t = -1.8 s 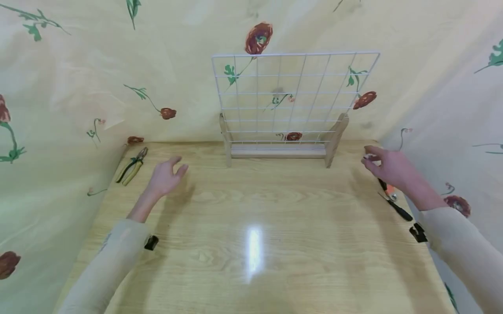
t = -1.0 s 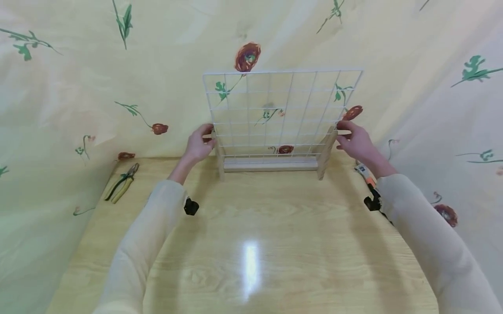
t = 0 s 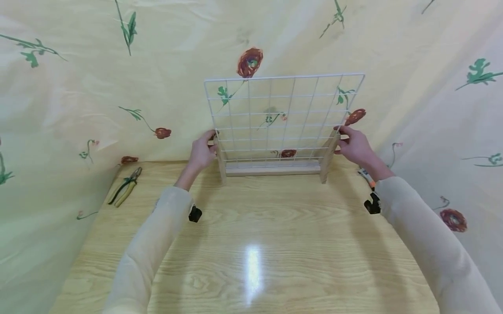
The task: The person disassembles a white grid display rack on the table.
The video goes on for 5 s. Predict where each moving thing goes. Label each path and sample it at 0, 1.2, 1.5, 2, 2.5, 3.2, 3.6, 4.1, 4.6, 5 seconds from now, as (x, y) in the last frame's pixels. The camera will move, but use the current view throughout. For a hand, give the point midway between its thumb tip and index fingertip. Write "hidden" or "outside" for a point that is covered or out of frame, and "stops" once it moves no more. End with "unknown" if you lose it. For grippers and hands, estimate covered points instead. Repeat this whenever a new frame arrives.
white wire grid panel: (279, 125) (278, 131) (277, 132) (277, 134) (275, 135) (273, 138) (271, 140) (270, 143) (267, 146) (267, 148)
wooden rack base: (273, 170) (272, 175) (272, 175) (271, 176) (271, 178) (270, 180) (268, 183) (267, 185) (266, 187) (265, 189)
left hand: (225, 139) (221, 152) (221, 154) (221, 154) (219, 156) (218, 161) (216, 162) (213, 166) (212, 169) (210, 173)
right hand: (344, 135) (343, 138) (342, 138) (343, 140) (342, 140) (341, 143) (340, 145) (339, 147) stops

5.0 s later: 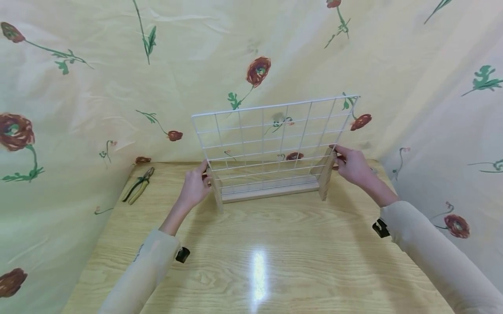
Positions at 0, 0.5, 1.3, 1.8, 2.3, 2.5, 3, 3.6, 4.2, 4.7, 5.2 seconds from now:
white wire grid panel: (273, 151) (272, 152) (269, 154) (268, 155) (266, 156) (266, 157) (262, 163) (258, 165) (255, 167) (251, 169) (249, 171)
wooden rack base: (271, 191) (270, 192) (268, 195) (266, 194) (265, 196) (264, 196) (263, 200) (260, 202) (258, 204) (255, 206) (253, 208)
left hand: (220, 174) (217, 176) (215, 177) (213, 178) (211, 181) (209, 184) (207, 186) (202, 190) (199, 193) (196, 197) (194, 199)
right hand: (342, 154) (341, 154) (339, 156) (338, 156) (336, 157) (335, 158) (334, 160) (329, 162) (326, 164) (324, 165) (320, 166)

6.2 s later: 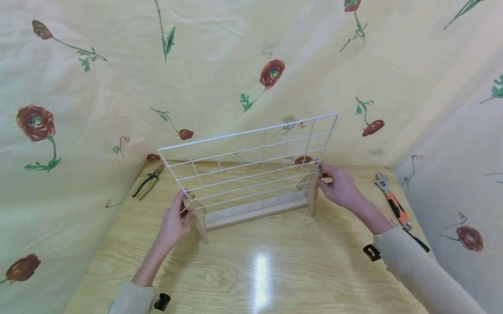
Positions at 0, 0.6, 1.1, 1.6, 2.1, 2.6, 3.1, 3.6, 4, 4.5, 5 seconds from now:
white wire grid panel: (253, 174) (252, 175) (252, 174) (253, 175) (252, 174) (253, 174) (251, 166) (250, 160) (250, 156) (251, 150) (253, 142)
right hand: (325, 171) (266, 185) (259, 172) (260, 170) (261, 170) (263, 170) (262, 162) (260, 159) (259, 157) (257, 150) (260, 145)

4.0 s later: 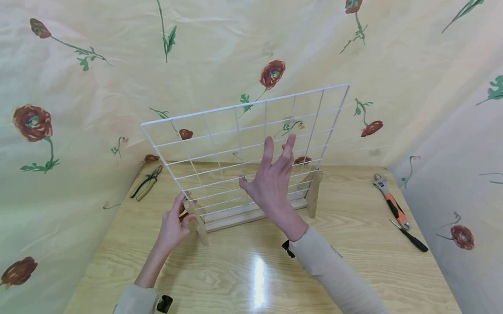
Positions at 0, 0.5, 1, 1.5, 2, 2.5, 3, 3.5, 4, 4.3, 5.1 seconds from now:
white wire grid panel: (251, 157) (252, 151) (254, 143) (252, 135) (253, 129) (253, 122) (255, 112) (290, 122) (331, 150) (338, 160) (338, 173)
right hand: (260, 158) (258, 151) (261, 145) (260, 140) (260, 133) (261, 127) (264, 119) (293, 125) (330, 147) (338, 158) (338, 171)

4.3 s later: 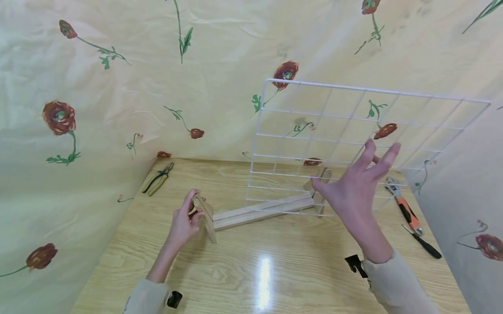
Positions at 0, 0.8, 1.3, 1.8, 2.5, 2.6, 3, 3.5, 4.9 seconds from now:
white wire grid panel: (350, 160) (350, 174) (349, 177) (349, 178) (346, 178) stops
wooden rack base: (264, 211) (262, 211) (261, 212) (260, 212) (256, 210) (256, 210) (255, 209) (253, 207) (245, 204)
left hand: (212, 202) (210, 205) (209, 208) (208, 211) (206, 214) (206, 214) (205, 215) (204, 216) (202, 219)
right hand: (350, 159) (350, 172) (348, 176) (348, 178) stops

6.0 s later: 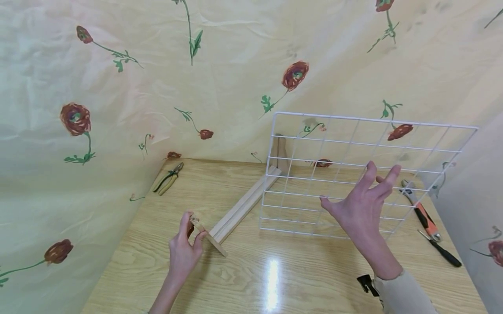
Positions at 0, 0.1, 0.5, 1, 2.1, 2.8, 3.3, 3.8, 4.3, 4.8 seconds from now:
wooden rack base: (248, 204) (248, 204) (246, 204) (243, 204) (239, 204) (236, 203) (233, 203) stops
left hand: (209, 223) (209, 223) (209, 224) (208, 226) (206, 229) (205, 231) (204, 232) (204, 233) (207, 234) (209, 233)

